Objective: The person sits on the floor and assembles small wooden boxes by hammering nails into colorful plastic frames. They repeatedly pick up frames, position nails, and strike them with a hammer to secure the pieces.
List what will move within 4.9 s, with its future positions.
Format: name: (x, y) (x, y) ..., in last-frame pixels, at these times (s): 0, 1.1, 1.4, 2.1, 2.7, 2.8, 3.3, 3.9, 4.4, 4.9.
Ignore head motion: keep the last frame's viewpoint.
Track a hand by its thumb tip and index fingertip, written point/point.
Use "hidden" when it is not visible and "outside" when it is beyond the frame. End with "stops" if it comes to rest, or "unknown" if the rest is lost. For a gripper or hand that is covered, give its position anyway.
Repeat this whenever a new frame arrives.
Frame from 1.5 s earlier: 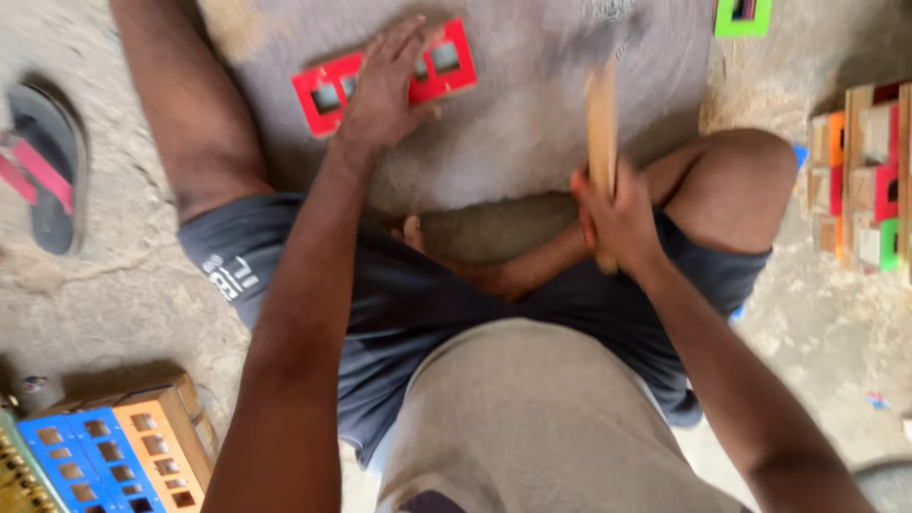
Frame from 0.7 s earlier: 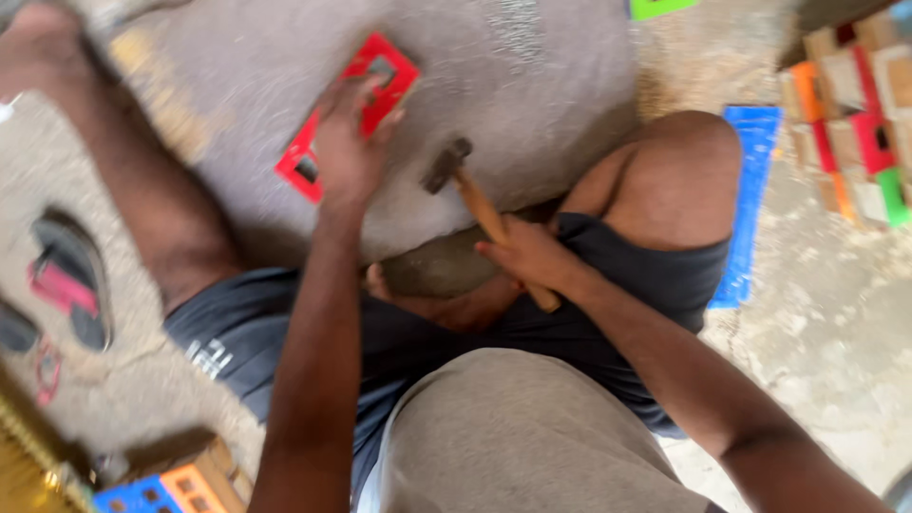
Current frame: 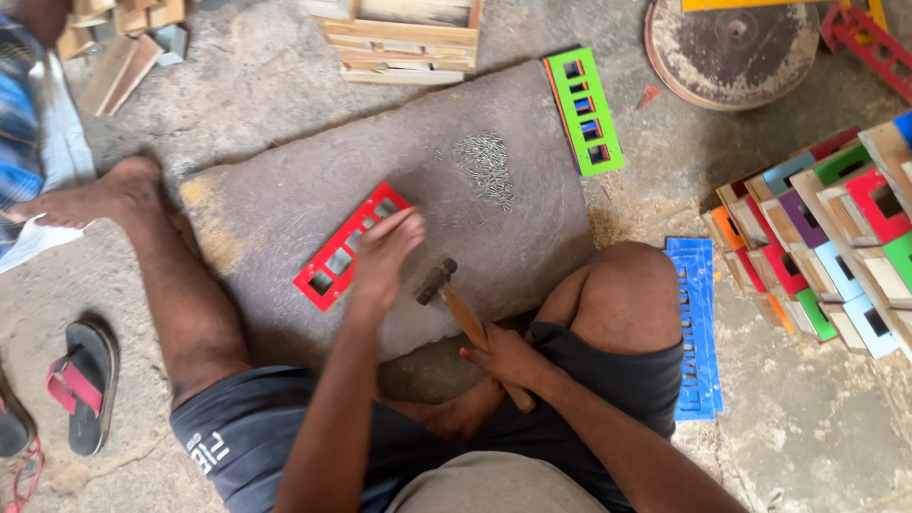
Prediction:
wooden-handled hammer: (466, 321) (431, 306) (401, 299) (415, 270) (448, 312) (412, 335) (439, 307) (427, 308) stops
wooden box with red frame: (353, 247) (363, 243) (365, 243) (368, 241) (356, 242) (337, 252) (335, 275) stops
left hand: (411, 227)/(416, 212) (354, 290)/(350, 283) (355, 291)/(352, 284) (354, 303)/(316, 245) (380, 216)/(314, 178) (316, 234)/(260, 220) (291, 282)/(270, 283) (444, 214)/(423, 183) (469, 174)/(464, 173) (345, 249)/(364, 238)
right hand: (464, 352)/(479, 341) (438, 348)/(448, 338) (413, 329)/(423, 312) (432, 309)/(441, 293) (433, 304)/(437, 277) (399, 328)/(389, 298) (412, 255)/(425, 231) (436, 297)/(437, 278) (433, 316)/(428, 293) (432, 323)/(427, 294)

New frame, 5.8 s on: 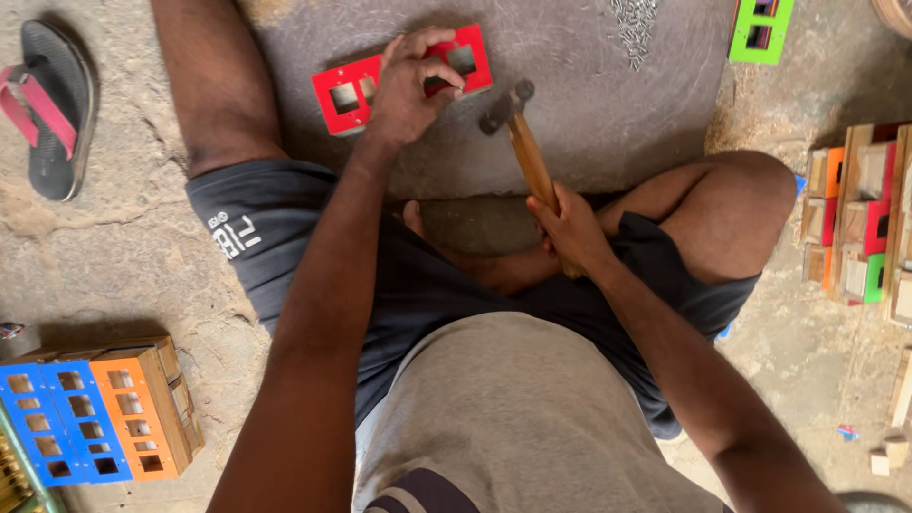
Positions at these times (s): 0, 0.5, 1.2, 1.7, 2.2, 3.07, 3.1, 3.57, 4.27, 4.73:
wooden-handled hammer: (532, 164) (530, 129) (561, 166) (539, 158) (527, 145) (511, 153) (508, 150) (471, 122) (489, 119) (507, 176)
wooden box with red frame: (403, 80) (398, 80) (410, 74) (460, 35) (460, 35) (467, 33) (466, 33) (466, 34) (466, 34) (460, 27)
left hand: (461, 93)/(462, 85) (459, 101)/(460, 73) (465, 94)/(466, 11) outside (351, 60)/(355, 48) (423, 87)/(424, 78) (424, 88)/(424, 78) (426, 89)/(423, 79) (411, 103)/(398, 9) (482, 37)/outside
right hand: (527, 199)/(535, 208) (532, 175)/(541, 156) (548, 214)/(559, 212) (529, 188)/(534, 195) (517, 182)/(522, 189) (512, 191)/(522, 183) (510, 190)/(520, 182) (488, 162)/(498, 143) (509, 173)/(521, 150) (507, 211)/(521, 201)

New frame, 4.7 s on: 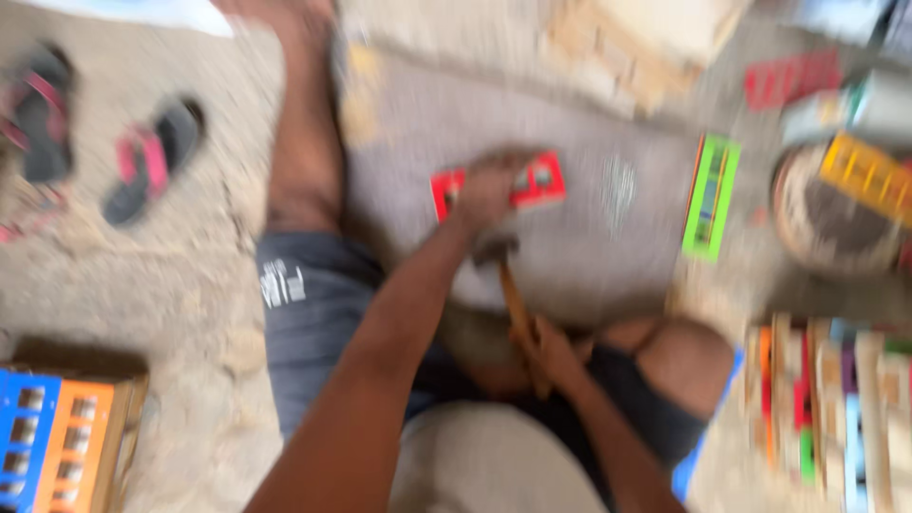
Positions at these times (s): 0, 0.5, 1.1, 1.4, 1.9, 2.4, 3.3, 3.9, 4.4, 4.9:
wooden box with red frame: (497, 187) outside outside outside stops
green plastic frame: (711, 197) (711, 197) (711, 197) (711, 197) (711, 197) (711, 197) (711, 197) (711, 197) (707, 190) (669, 162)
left hand: (513, 197)/(530, 150) outside outside (68, 388)/outside (419, 203)/(414, 197) (411, 213)/(412, 194) (342, 161)/(344, 156) (388, 204)/(378, 187) (387, 212)/(380, 187) (379, 172)/(366, 158)
right hand: (508, 332)/(519, 327) (532, 331)/(525, 316) (581, 236)/(582, 231) (576, 237)/(580, 235) (585, 251)/(601, 262) (587, 240)/(589, 246) (464, 242)/(459, 225) (709, 238)/(706, 258) (681, 223)/(713, 224) (655, 226)/(678, 207)

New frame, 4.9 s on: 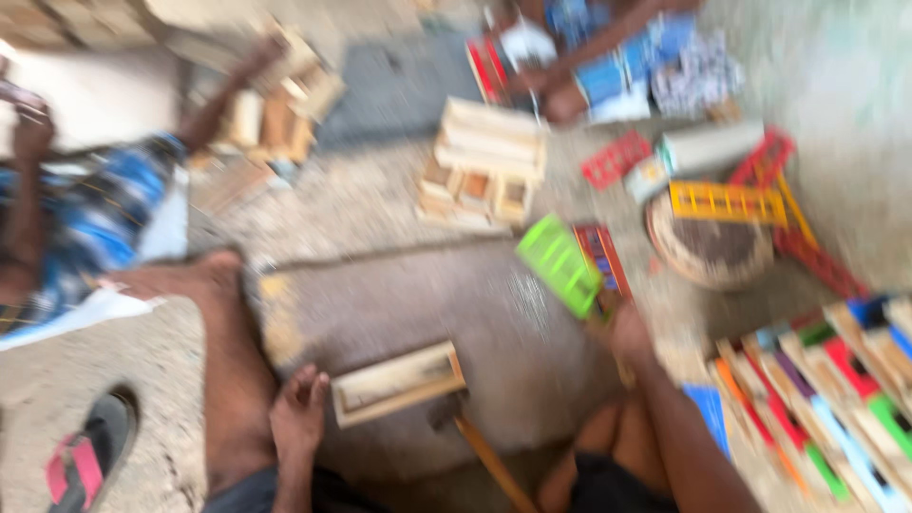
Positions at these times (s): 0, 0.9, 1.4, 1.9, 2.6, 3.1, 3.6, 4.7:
wooden-handled hammer: (477, 449) (477, 449) (477, 449) (477, 449) (477, 449) (477, 449) (477, 449) (474, 407)
green plastic frame: (561, 265) (406, 377) (381, 376) stops
left hand: (324, 377)/(309, 367) (356, 417)/(352, 384) (313, 402)/(313, 408) (357, 413)/(330, 387) (512, 314)/(507, 314) (391, 364)/(393, 352) (414, 370)/(414, 361) (431, 384)/(430, 376)
right hand: (580, 319)/(590, 295) (451, 385)/(443, 347) (434, 376)/(423, 355) (429, 383)/(431, 362) (432, 388)/(432, 362) (429, 385)/(431, 365) (433, 386)/(434, 369) (487, 437)/(498, 424)

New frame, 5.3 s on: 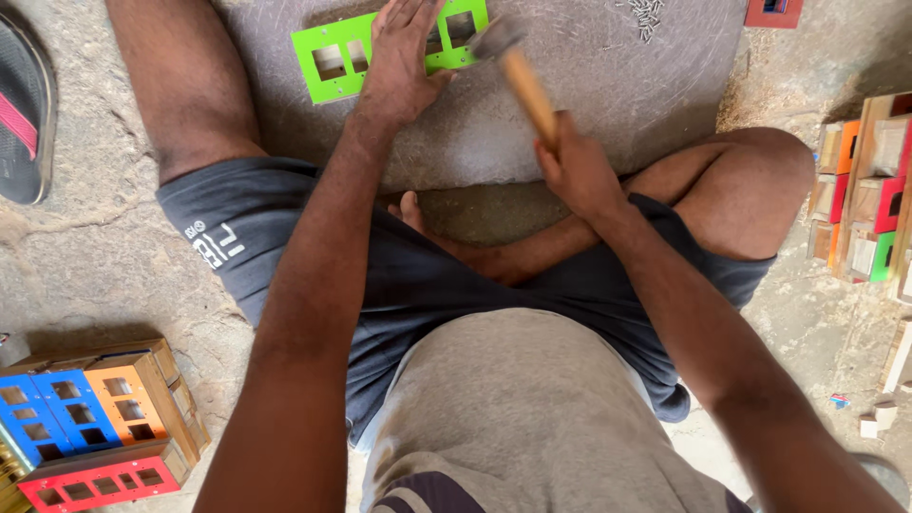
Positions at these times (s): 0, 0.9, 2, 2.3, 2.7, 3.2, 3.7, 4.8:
wooden-handled hammer: (530, 97) (520, 162) (529, 159) (516, 154) (466, 115) (464, 117) (473, 127) (526, 197)
plain open wooden box: (392, 51) (446, 23) (444, 28) (445, 25) (445, 25) (446, 30) (449, 29) (395, 57)
green plastic frame: (390, 44) (444, 15) (440, 21) (442, 16) (442, 19) (443, 23) (447, 23) (391, 47)
left hand: (457, 69)/outside (457, 94)/(444, 5) (318, 70)/(318, 53) (398, 86)/(399, 75) (403, 91)/(404, 78) (402, 89)/(402, 79) (391, 102)/(360, 7) (333, 79)/(305, 91)
right hand: (542, 132)/(553, 118) (512, 202)/(531, 185) (526, 181)/(520, 184) (512, 192)/(522, 196) (481, 174)/(487, 150) (482, 165)/(491, 146) (491, 172)/(503, 161) (456, 26)/outside

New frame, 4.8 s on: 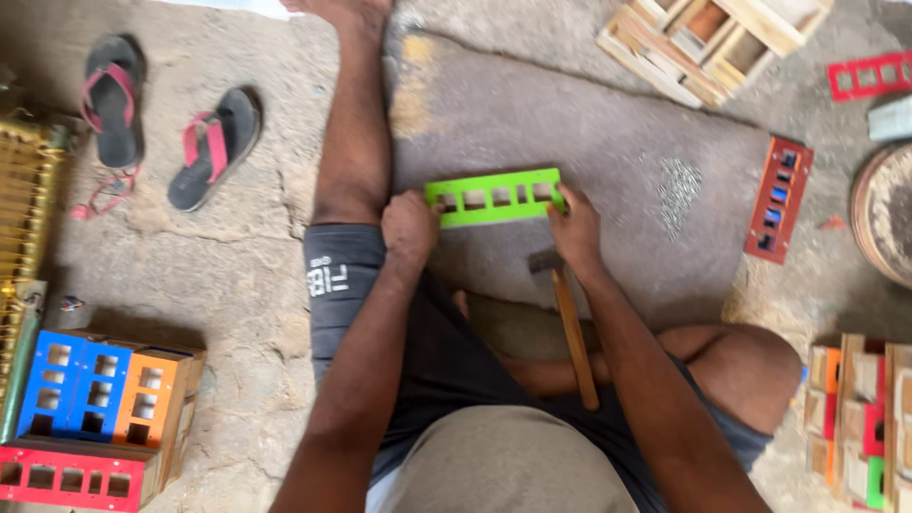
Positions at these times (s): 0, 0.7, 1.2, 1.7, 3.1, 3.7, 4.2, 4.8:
wooden-handled hammer: (567, 321) (567, 321) (567, 321) (567, 321) (589, 281) (680, 273) (628, 288) (590, 281)
plain open wooden box: (494, 204) (498, 206) (497, 206) (497, 206) (496, 206) (494, 207) (510, 207) (522, 207)
green plastic frame: (494, 197) (500, 201) (498, 200) (498, 200) (495, 201) (494, 202) (510, 202) (522, 202)
left hand: (441, 205)/(418, 207) (584, 194)/(583, 169) (697, 217)/(704, 182) (645, 206)/(648, 200) (540, 221)/(542, 215) (528, 230)/(543, 178) (548, 228)/(565, 174) (630, 165)/(629, 166)
right hand: (546, 197)/(557, 175) (579, 310)/(579, 290) (565, 294)/(563, 278) (557, 294)/(558, 279) (575, 303)/(579, 306) (625, 302)/(640, 277) (598, 319)/(601, 321) (572, 307)/(571, 313)

